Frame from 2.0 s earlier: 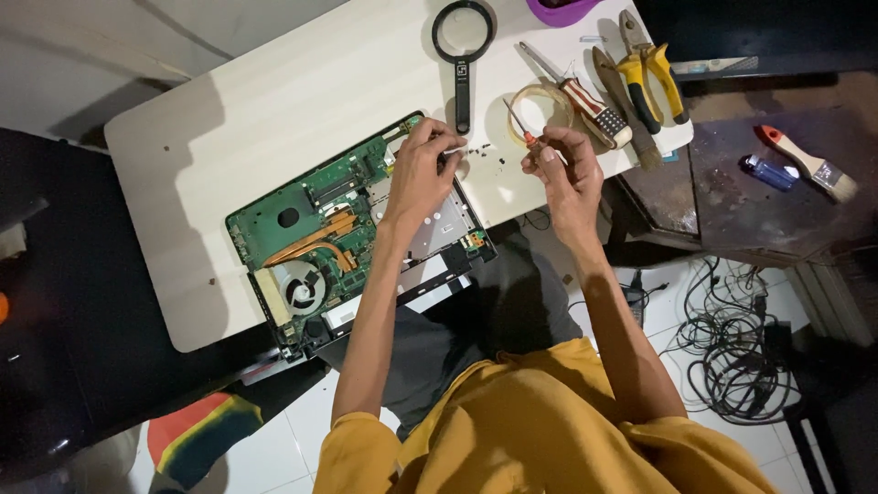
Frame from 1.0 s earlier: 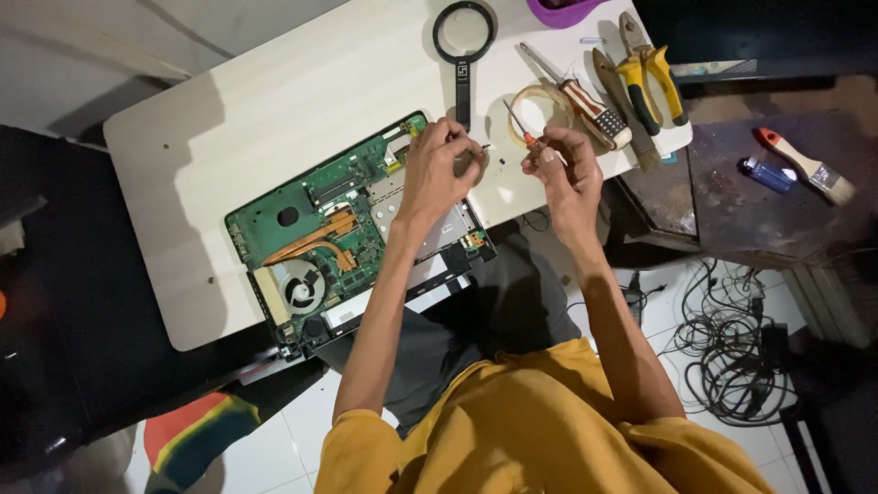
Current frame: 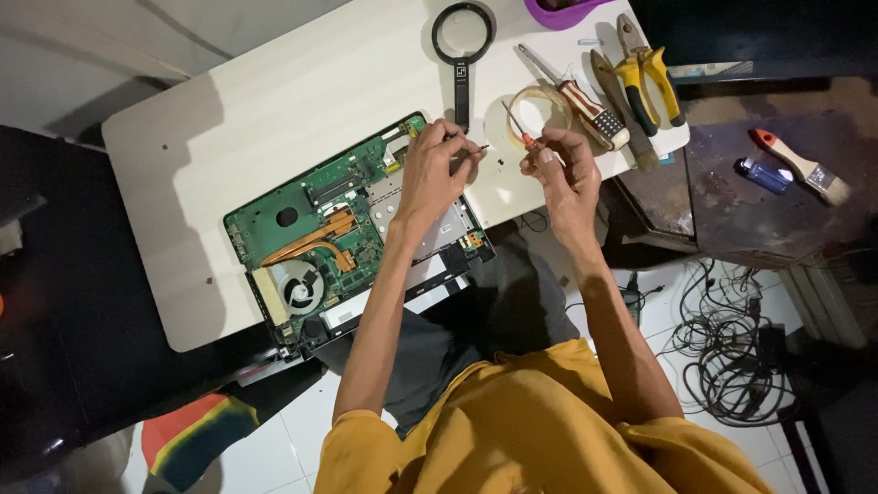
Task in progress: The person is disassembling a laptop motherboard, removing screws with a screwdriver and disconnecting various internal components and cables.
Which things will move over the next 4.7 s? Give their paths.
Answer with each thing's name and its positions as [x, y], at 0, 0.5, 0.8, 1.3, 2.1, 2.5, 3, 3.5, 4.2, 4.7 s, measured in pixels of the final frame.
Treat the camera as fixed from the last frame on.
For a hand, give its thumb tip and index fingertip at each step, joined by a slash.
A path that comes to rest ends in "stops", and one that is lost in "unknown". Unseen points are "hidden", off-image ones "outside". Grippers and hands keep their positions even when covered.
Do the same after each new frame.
small orange-handled screwdriver: [528, 140] [527, 140] [527, 140] [520, 140] [420, 230] [423, 233] [416, 230] [404, 214] [373, 153] [372, 152]
left hand: [472, 157]/[475, 155] [485, 153]/[485, 145] [487, 145]/[485, 142] [405, 168]/[401, 159] [384, 240]/[382, 236] [399, 241]/[394, 236] [401, 237]/[396, 237] [405, 210]/[399, 207] [398, 163]/[395, 163] [387, 174]/[397, 168]
right hand: [544, 150]/[546, 131] [544, 150]/[547, 129] [544, 151]/[547, 129] [538, 154]/[536, 139] [438, 229]/[422, 221] [440, 233]/[425, 229] [435, 228]/[420, 228] [414, 215]/[404, 207] [364, 152]/[349, 112] [363, 152]/[348, 113]

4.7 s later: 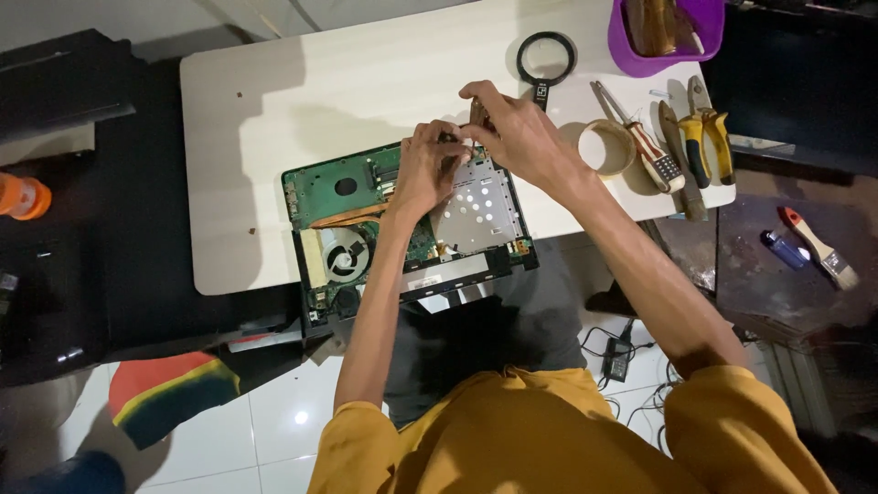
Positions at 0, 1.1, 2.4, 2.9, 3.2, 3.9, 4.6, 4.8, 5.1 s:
right hand: [465, 132]/[467, 92] [471, 139]/[460, 110] [455, 131]/[451, 104] [461, 134]/[453, 107] [459, 134]/[454, 106] [463, 128]/[445, 93] [468, 131]/[447, 95] [462, 131]/[446, 101] [472, 131]/[448, 90]

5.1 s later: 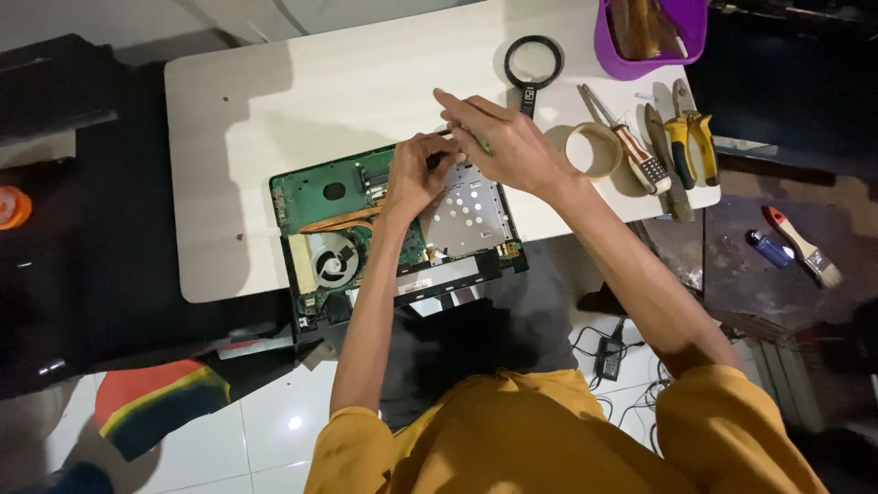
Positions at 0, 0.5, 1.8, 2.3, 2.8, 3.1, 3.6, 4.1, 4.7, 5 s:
small orange-handled screwdriver: hidden [457, 128] [450, 141] [466, 134] [484, 132] [528, 136] [580, 149] stops
left hand: [454, 162]/[460, 150] [428, 150]/[436, 126] [342, 120]/[354, 114] [450, 176]/[456, 166] [457, 169]/[457, 160] [450, 163]/[447, 161] [528, 178]/[519, 175] [513, 166]/[517, 160] [520, 177]/[528, 167] [521, 174]/[527, 168]
right hand: [464, 133]/[439, 92] [462, 136]/[442, 92] [456, 148]/[434, 110] [468, 140]/[456, 88] [479, 142]/[476, 120] [541, 137]/[551, 118] [596, 154]/[605, 146] [609, 152]/[616, 143] stops

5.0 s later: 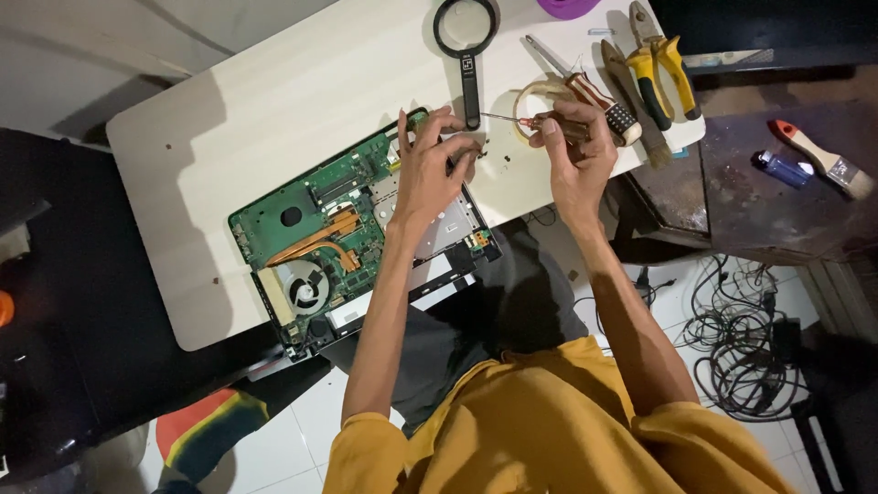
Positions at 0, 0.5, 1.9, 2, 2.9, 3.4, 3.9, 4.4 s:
small orange-handled screwdriver: [527, 122] [528, 122] [525, 124] [525, 123] [528, 118] [541, 111] stops
left hand: [474, 155]/[478, 148] [468, 149]/[469, 147] [471, 154]/[466, 149] [469, 152]/[465, 148] [473, 160]/[473, 146] [479, 162]/[481, 149] [471, 165]/[473, 156] [484, 177]/[492, 177]

